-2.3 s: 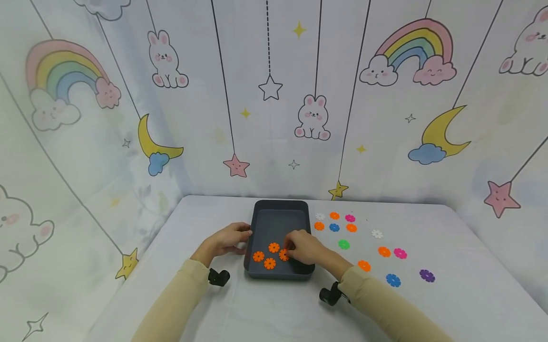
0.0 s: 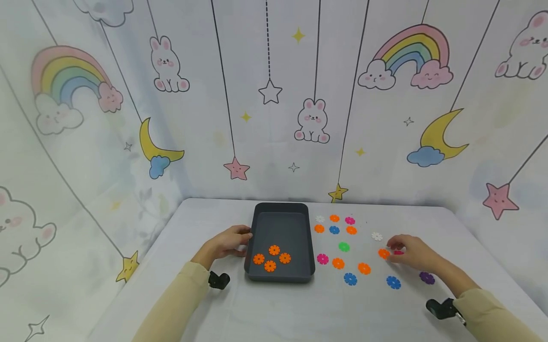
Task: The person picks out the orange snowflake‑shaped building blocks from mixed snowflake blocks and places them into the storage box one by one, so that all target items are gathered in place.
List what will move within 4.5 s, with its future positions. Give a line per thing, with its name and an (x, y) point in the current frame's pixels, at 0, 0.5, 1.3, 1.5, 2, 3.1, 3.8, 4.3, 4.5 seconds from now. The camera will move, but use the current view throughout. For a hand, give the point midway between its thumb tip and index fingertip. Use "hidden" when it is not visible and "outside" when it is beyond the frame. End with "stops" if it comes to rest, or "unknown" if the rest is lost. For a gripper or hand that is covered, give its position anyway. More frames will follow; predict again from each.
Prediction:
orange snowflake block: (384, 254) (384, 253) (386, 253) (384, 252) (362, 246) (305, 242) (291, 243) stops
right hand: (389, 255) (388, 256) (390, 252) (389, 251) (366, 246) (310, 240) (294, 241) stops

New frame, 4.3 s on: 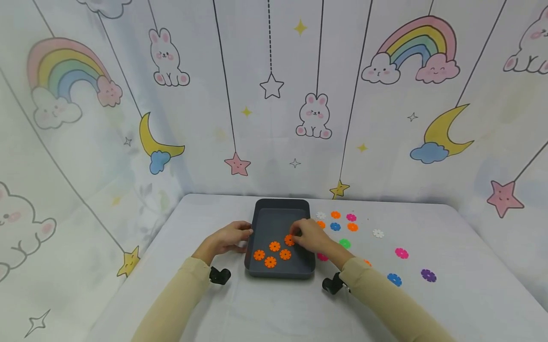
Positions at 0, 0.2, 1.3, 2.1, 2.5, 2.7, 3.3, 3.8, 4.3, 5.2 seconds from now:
orange snowflake block: (353, 226) (353, 226) (353, 226) (353, 226) (352, 227) (352, 226) (351, 227) (354, 228) (339, 225) (293, 225)
right hand: (292, 238) (292, 239) (303, 238) (352, 224) (357, 227) (357, 228) (356, 229) (360, 229) (346, 224) (298, 223)

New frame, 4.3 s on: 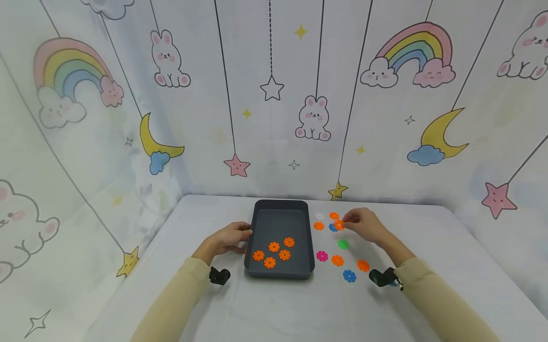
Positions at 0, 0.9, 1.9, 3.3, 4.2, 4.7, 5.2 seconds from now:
orange snowflake block: (338, 225) (292, 225) (278, 233) stops
right hand: (345, 225) (298, 224) (283, 231) (292, 227) (353, 253) (366, 267) (366, 268)

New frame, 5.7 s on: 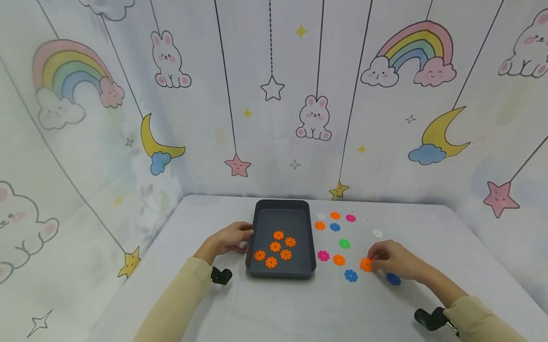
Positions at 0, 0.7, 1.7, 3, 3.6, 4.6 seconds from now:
orange snowflake block: (366, 264) (328, 238) (279, 230) (263, 244) stops
right hand: (371, 263) (334, 238) (284, 230) (267, 239) (287, 230) (340, 212)

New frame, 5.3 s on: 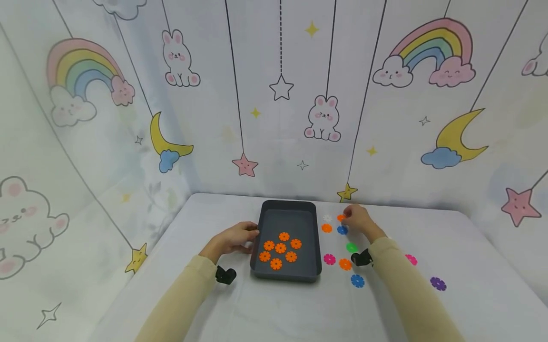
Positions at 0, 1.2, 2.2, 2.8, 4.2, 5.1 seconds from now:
orange snowflake block: (342, 218) (341, 218) (313, 234) (305, 252) stops
right hand: (345, 219) (347, 218) (318, 233) (307, 250) (326, 243) (349, 265)

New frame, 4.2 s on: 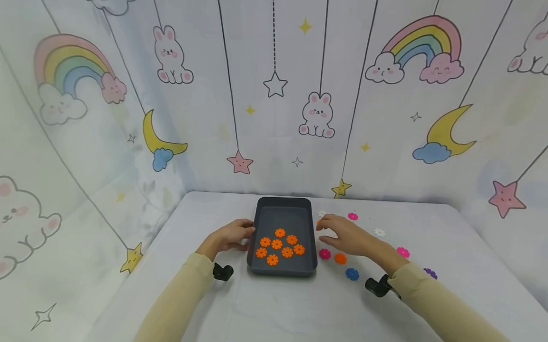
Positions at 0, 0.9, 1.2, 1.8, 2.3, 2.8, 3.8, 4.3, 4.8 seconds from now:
orange snowflake block: (340, 258) (340, 258) (340, 257) (341, 258) (330, 247) (302, 248) (288, 262) stops
right hand: (321, 239) (344, 259) (343, 261) (345, 259) (334, 247) (307, 247) (289, 260) stops

